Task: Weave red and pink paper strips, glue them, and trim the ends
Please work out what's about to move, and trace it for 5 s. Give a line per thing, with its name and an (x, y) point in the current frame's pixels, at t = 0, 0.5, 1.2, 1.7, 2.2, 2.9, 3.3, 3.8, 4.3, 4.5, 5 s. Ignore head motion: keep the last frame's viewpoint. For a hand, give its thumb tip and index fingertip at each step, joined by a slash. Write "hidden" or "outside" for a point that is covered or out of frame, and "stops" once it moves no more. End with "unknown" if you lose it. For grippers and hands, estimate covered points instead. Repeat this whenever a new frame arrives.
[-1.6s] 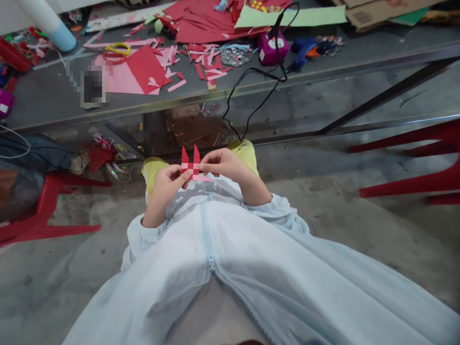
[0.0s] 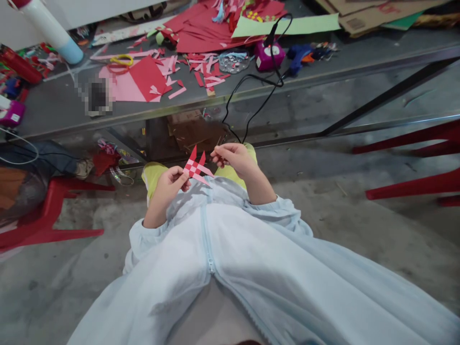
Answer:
woven paper fish with red upper fins: (195, 168) (196, 159) (162, 101) (104, 50) (94, 57) (103, 61) (106, 61) (130, 56) (136, 57) stops
woven paper fish with an eye: (167, 65) (167, 65) (167, 65) (167, 65) (163, 64) (157, 64) (151, 41) (123, 26) (135, 43) stops
left hand: (192, 172)/(187, 179) (192, 161)/(187, 170) (159, 106)/(156, 118) (103, 58)/(103, 60) (91, 63)/(93, 71) (104, 71)/(104, 72) (107, 71)/(108, 72) (129, 61)/(129, 66) (134, 56)/(131, 63) stops
right hand: (210, 147)/(212, 155) (193, 147)/(197, 151) (189, 78)/(184, 109) (173, 70)/(179, 75) (164, 70)/(165, 72) (159, 72)/(160, 73) (160, 46)/(163, 49) (133, 31)/(144, 32) (144, 45)/(151, 46) stops

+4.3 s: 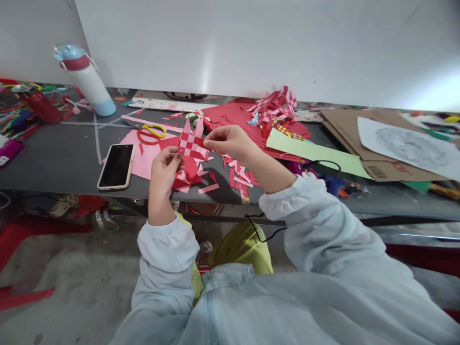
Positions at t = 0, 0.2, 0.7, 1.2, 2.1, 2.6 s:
woven paper fish with red upper fins: (187, 150) (187, 150) (187, 149) (180, 144) (193, 150) (212, 178)
woven paper fish with an eye: (192, 143) (190, 142) (190, 141) (207, 116) (200, 133) (197, 140)
left hand: (185, 150)/(179, 153) (185, 151)/(179, 153) (184, 149)/(178, 154) (178, 148)/(173, 153) (187, 155)/(185, 159) (208, 172)/(207, 177)
right hand: (200, 145)/(206, 146) (198, 145)/(205, 146) (198, 144)/(204, 146) (214, 125)/(215, 126) (207, 134)/(207, 151) (236, 173)/(239, 181)

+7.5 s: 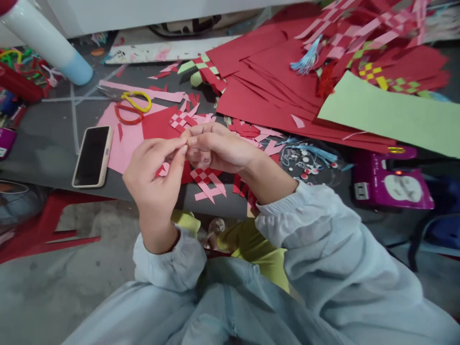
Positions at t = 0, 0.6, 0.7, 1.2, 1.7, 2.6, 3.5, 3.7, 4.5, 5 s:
left hand: (185, 148)/(192, 145) (181, 145)/(188, 142) (179, 144)/(187, 142) (178, 145)/(186, 140) (176, 145)/(187, 143) (182, 151)/(186, 152) (184, 153)/(188, 154) (184, 153)/(188, 155) (184, 154)/(189, 152) (187, 154)/(192, 154)
right hand: (182, 143)/(186, 150) (182, 139)/(188, 147) (179, 140)/(187, 147) (180, 141)/(187, 148) (179, 144)/(188, 150) (179, 151)/(187, 154) (180, 156)/(188, 157) (181, 157)/(188, 157) (184, 159)/(190, 158) (186, 155)/(191, 155)

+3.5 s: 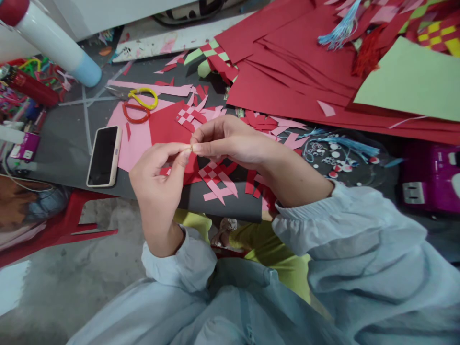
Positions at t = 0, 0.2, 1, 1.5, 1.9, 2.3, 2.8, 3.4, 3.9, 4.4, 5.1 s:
right hand: (186, 154)/(195, 155) (187, 155)/(195, 155) (190, 157)/(197, 156) (192, 153)/(198, 152) (190, 155)/(198, 153) (189, 152)/(200, 153) (191, 155)/(198, 153) (194, 156)/(200, 151) (191, 153)/(197, 151) (192, 146)/(201, 148) (195, 150)/(208, 149)

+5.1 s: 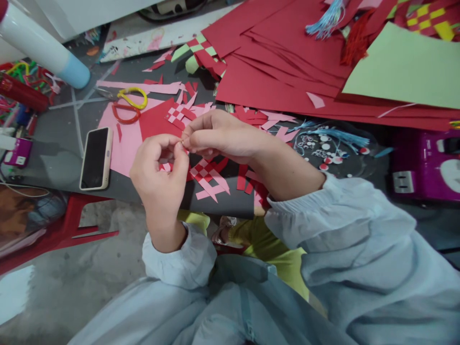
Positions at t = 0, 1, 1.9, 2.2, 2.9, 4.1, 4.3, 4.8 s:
tiny googly eye: (182, 142) (183, 144) (185, 144) (185, 144) (185, 145) (184, 146) (186, 145) (194, 173)
left hand: (178, 146)/(183, 147) (178, 151)/(182, 149) (178, 150)/(187, 144) (178, 149)/(186, 146) (183, 149)/(185, 147) (177, 152)/(182, 150) (172, 155)/(174, 154) (169, 172)/(165, 175)
right hand: (182, 150)/(195, 148) (183, 151)/(195, 151) (185, 151)/(193, 152) (184, 151)/(194, 153) (184, 153)/(195, 153) (183, 151)/(195, 151) (184, 151)/(195, 151) (202, 176)/(203, 178)

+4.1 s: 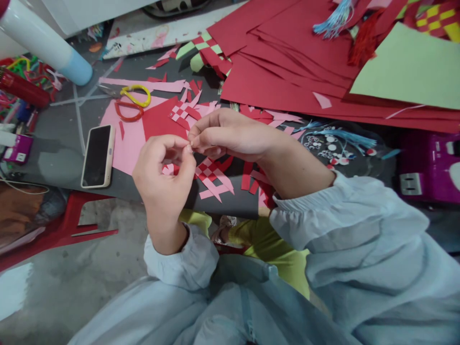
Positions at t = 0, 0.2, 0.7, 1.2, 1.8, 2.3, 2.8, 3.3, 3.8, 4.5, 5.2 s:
woven paper fish with red upper fins: (211, 174) (211, 174) (211, 174) (211, 174) (211, 174) (211, 174) (211, 174) (211, 174) (211, 174) (211, 174) (201, 184)
tiny googly eye: (190, 143) (192, 142) (198, 171) (204, 173) (204, 173) (202, 173) (204, 174) (204, 172) (205, 172) (204, 173) (201, 169)
left hand: (183, 150)/(188, 147) (177, 153)/(180, 151) (172, 170)/(169, 173) (162, 172)/(162, 168) (154, 177)/(152, 168) (156, 177)/(154, 168) (157, 176)/(156, 167) (157, 176)/(157, 169) (157, 177)/(159, 170) (158, 176)/(160, 171) (192, 193)/(205, 188)
right hand: (189, 149)/(201, 149) (190, 149)/(202, 148) (207, 174)/(207, 176) (210, 171)/(210, 173) (209, 171)/(208, 173) (206, 172)/(207, 173) (209, 171)/(209, 173) (208, 169)/(209, 171) (211, 171)/(208, 171) (206, 168)/(210, 173) (209, 169)/(205, 172)

